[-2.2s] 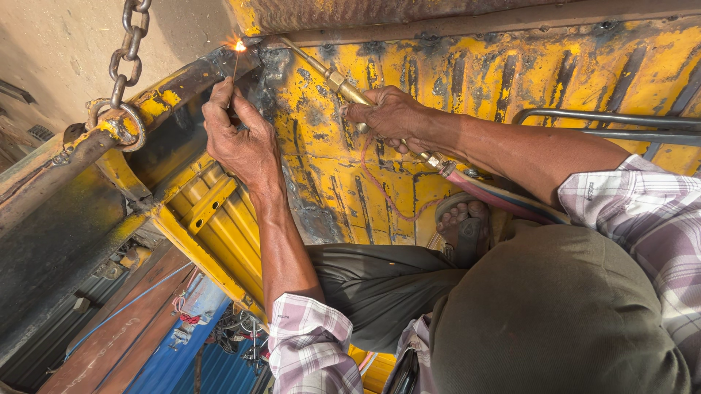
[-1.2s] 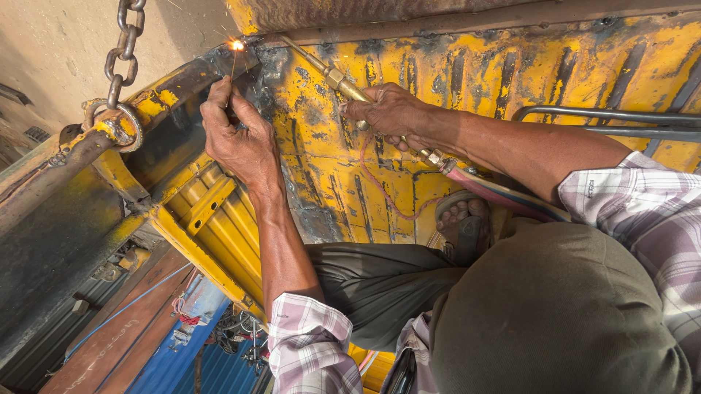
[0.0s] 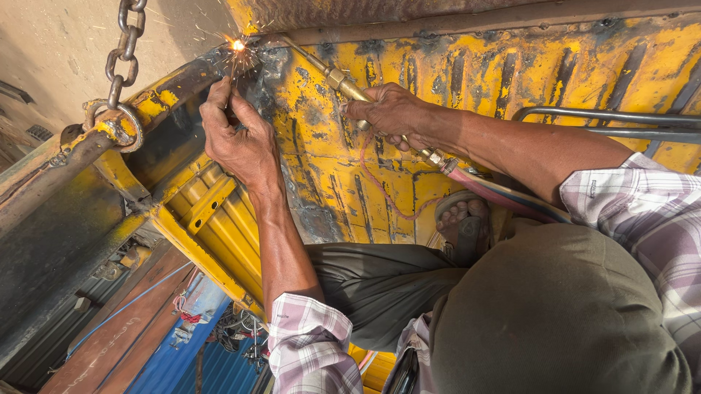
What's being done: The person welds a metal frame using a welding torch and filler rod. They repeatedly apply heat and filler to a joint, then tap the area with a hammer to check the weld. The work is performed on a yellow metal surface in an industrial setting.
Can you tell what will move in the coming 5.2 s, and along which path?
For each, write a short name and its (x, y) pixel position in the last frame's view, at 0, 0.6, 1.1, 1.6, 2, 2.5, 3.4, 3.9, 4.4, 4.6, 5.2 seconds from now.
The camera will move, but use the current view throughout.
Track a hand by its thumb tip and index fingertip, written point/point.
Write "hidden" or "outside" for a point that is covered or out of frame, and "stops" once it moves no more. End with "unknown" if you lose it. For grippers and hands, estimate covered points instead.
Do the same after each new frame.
right hand: (344, 110)/(346, 113) (343, 109)/(347, 112) (345, 109)/(349, 115) (347, 109)/(348, 114) (347, 109)/(348, 112) (346, 108)/(347, 112) (349, 108)/(350, 115) (348, 109)/(351, 117) (348, 108)/(353, 120) stops

